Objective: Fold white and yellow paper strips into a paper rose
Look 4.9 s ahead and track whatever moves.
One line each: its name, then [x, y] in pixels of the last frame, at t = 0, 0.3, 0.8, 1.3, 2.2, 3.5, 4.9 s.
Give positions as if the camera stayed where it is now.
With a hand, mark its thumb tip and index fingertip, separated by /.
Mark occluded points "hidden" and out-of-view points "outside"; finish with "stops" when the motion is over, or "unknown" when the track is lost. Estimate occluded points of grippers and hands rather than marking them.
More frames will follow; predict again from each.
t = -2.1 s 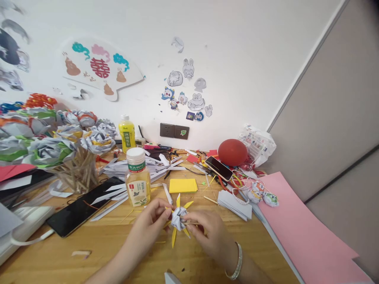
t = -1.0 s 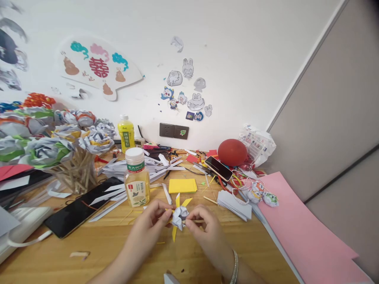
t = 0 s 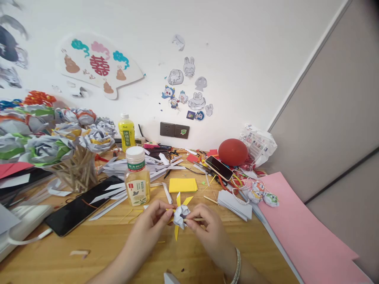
white and yellow paper rose: [181, 217] [181, 217] [181, 215] [181, 215] [181, 222] [177, 233] [183, 214]
left hand: [177, 209]/[174, 214] [178, 209]/[173, 214] [179, 209]/[174, 214] [178, 209]/[174, 214] [179, 213]/[173, 218] [180, 218]/[174, 223] [181, 221]/[185, 202]
right hand: [187, 221]/[186, 224] [187, 222]/[186, 225] [188, 220]/[187, 224] [189, 219]/[185, 221] [187, 222]/[184, 229] [186, 237]/[179, 239] [191, 217]/[189, 209]

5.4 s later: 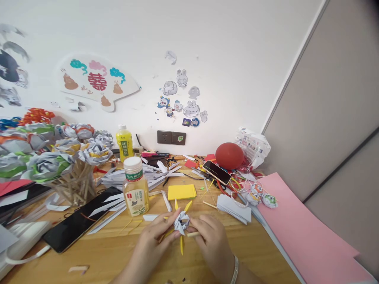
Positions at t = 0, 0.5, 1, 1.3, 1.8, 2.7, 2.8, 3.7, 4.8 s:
thin wooden stick: [194, 234] [193, 234] [195, 232] [195, 238] [199, 233] [199, 225] [193, 223] hidden hidden
left hand: [180, 230]/[184, 210] [180, 235]/[182, 215] [180, 235]/[182, 218] [181, 237]/[185, 222] [178, 227]/[185, 208] stops
right hand: [193, 225]/[186, 225] [192, 227]/[184, 217] [188, 230]/[185, 215] [187, 234]/[181, 221] [192, 226]/[187, 223] [196, 230]/[189, 213] [197, 227]/[187, 219] [191, 227]/[182, 227] [187, 229]/[184, 226]

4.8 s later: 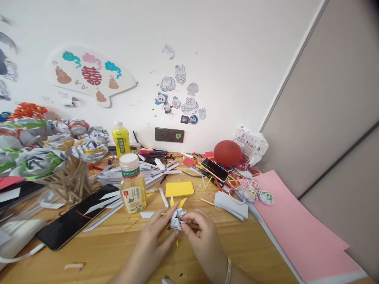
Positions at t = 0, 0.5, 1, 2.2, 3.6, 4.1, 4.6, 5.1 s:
right hand: [184, 225]/[181, 223] [184, 226]/[181, 226] [186, 227]/[181, 231] [186, 228]/[181, 235] [183, 232]/[178, 235] [185, 230]/[180, 235] [186, 227]/[180, 232] [186, 230]/[180, 237]

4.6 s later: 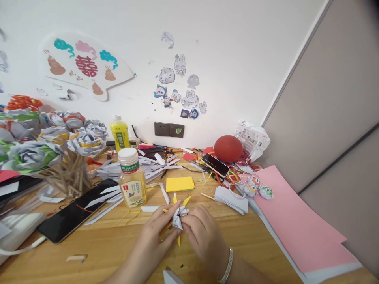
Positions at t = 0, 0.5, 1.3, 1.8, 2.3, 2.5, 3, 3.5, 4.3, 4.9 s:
thin wooden stick: hidden hidden [202, 212] [192, 216] [191, 218] [191, 219] [191, 221] [189, 222] [193, 222] [195, 222]
left hand: [176, 225]/[184, 202] [176, 226]/[185, 203] [180, 229]/[180, 211] [179, 228]/[180, 214] stops
right hand: [187, 221]/[181, 226] [187, 224]/[180, 231] [200, 211]/[191, 206] [191, 217]/[185, 215] [188, 222]/[176, 219] [188, 223]/[178, 224] [187, 223]/[181, 224] [187, 223]/[182, 225] [184, 224]/[185, 225] [186, 221]/[186, 226]

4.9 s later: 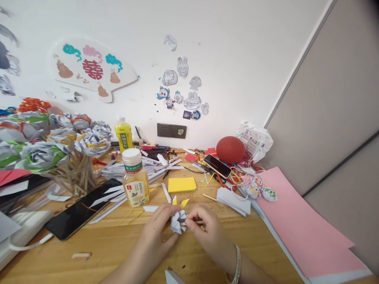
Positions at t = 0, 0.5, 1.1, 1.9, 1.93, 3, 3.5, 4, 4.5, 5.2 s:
white and yellow paper rose: [178, 222] [179, 222] [177, 220] [177, 220] [177, 220] [178, 224] [177, 227] [176, 223] [175, 227] [174, 233]
thin wooden stick: [197, 222] [197, 225] [195, 225] hidden hidden hidden [196, 212] [193, 218] [190, 222] [187, 226]
left hand: [176, 227]/[184, 214] [176, 228]/[185, 214] [174, 225]/[182, 212] [175, 225]/[182, 211] [175, 226]/[182, 212] [175, 233]/[186, 216] [182, 236]/[183, 219] [183, 230]/[184, 210] [183, 232]/[187, 212] [187, 237]/[191, 219]
right hand: [188, 221]/[188, 226] [189, 226]/[189, 224] [187, 222]/[180, 224] [186, 221]/[180, 225] [186, 221]/[180, 225] [184, 229]/[181, 230] [196, 213]/[190, 214] [190, 219]/[184, 221] [187, 221]/[187, 231] [184, 228]/[183, 234]

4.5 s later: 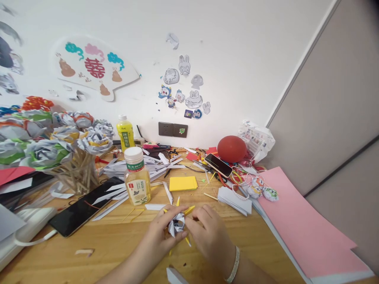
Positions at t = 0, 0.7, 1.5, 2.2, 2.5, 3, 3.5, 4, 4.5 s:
white and yellow paper rose: [176, 225] [175, 231] [174, 211] [176, 217] [175, 216] [176, 216] [182, 220] [183, 230] [182, 228]
thin wooden stick: [192, 220] [188, 225] [192, 215] [195, 210] [195, 211] [195, 212] [199, 210] [197, 217] [203, 205]
left hand: [184, 230]/[189, 210] [188, 236]/[192, 217] [184, 218]/[182, 201] [173, 202]/[170, 187] [175, 204]/[173, 190] [173, 205]/[173, 198] [177, 210]/[176, 208] [175, 222]/[187, 219] [183, 219]/[183, 211]
right hand: [189, 219]/[188, 229] [186, 226]/[184, 232] [188, 220]/[189, 218] [189, 215]/[188, 211] [189, 215]/[188, 213] [191, 214]/[188, 210] [192, 211]/[189, 206] [189, 217]/[183, 207] [196, 205]/[191, 204]

